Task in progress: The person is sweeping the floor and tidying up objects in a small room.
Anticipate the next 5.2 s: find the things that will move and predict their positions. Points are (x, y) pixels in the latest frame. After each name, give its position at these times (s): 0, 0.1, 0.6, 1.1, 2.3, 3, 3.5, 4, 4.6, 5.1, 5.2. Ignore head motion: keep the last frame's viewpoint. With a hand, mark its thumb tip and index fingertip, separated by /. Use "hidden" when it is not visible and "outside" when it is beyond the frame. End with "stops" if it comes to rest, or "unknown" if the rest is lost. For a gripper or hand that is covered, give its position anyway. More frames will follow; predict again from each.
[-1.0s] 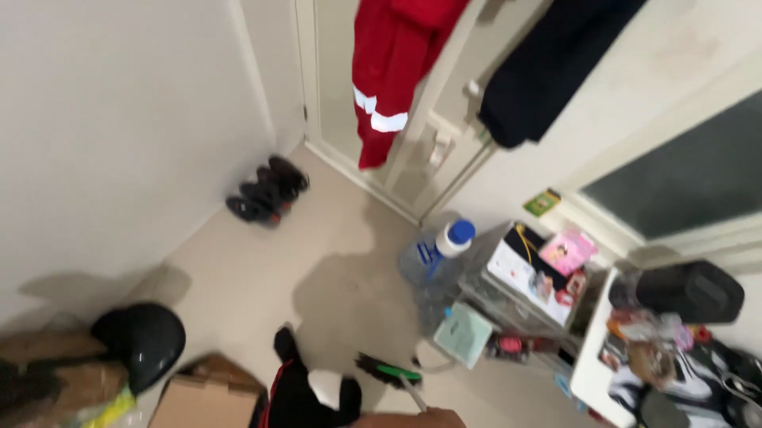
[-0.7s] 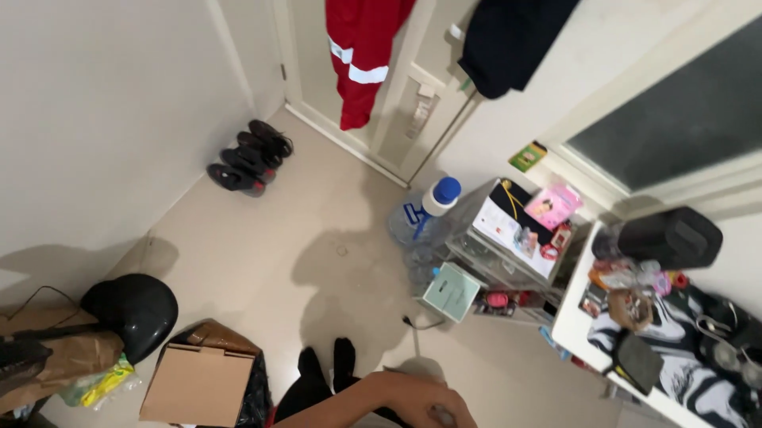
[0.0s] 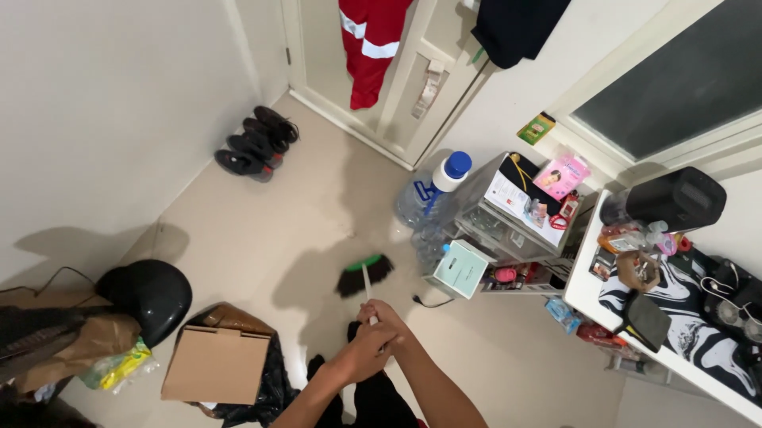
green and black broom with white handle: (366, 277) (359, 267) (370, 317) (358, 342) (346, 316) (372, 213) (300, 319) (289, 308) (331, 188) (301, 176) (273, 201)
left hand: (400, 343)/(395, 346) (395, 358)/(390, 361) outside (364, 427)/(368, 418) (392, 360)/(396, 361) (421, 314)/(424, 317) (405, 346)/(400, 346) (400, 265)/(393, 274) (448, 190)/(444, 192) (406, 179)/(403, 192) (373, 183)/(375, 195)
right hand: (367, 304)/(372, 308) (362, 307)/(365, 310) (383, 370)/(387, 376) (346, 363)/(350, 369) unknown

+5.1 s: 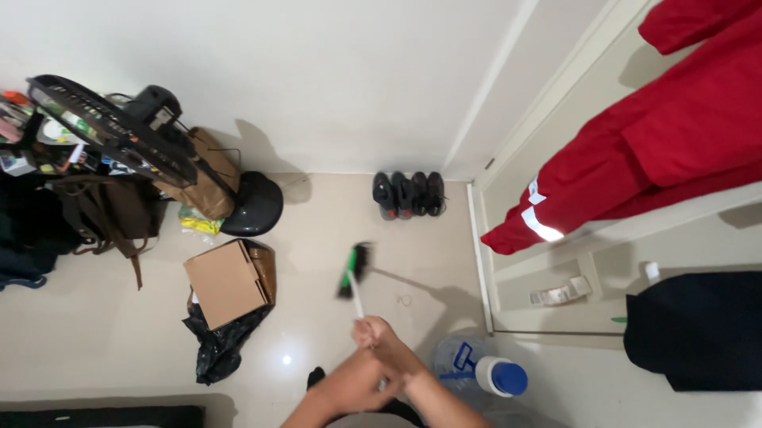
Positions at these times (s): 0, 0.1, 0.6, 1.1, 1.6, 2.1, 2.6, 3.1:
green and black broom with white handle: (352, 276) (319, 269) (342, 262) (390, 268) (298, 281) (382, 294) (320, 297) (333, 314)
left hand: (401, 385)/(388, 390) (374, 355)/(367, 363) (381, 353)/(378, 358) (433, 379)/(420, 382) (364, 388)/(361, 390) (408, 405)/(411, 407) outside outside
right hand: (359, 320)/(369, 327) (330, 311)/(342, 316) (354, 303)/(359, 306) (397, 313)/(405, 318) (321, 332)/(325, 333) (385, 344)/(394, 347) (340, 357)/(353, 361) (359, 368)/(359, 372)

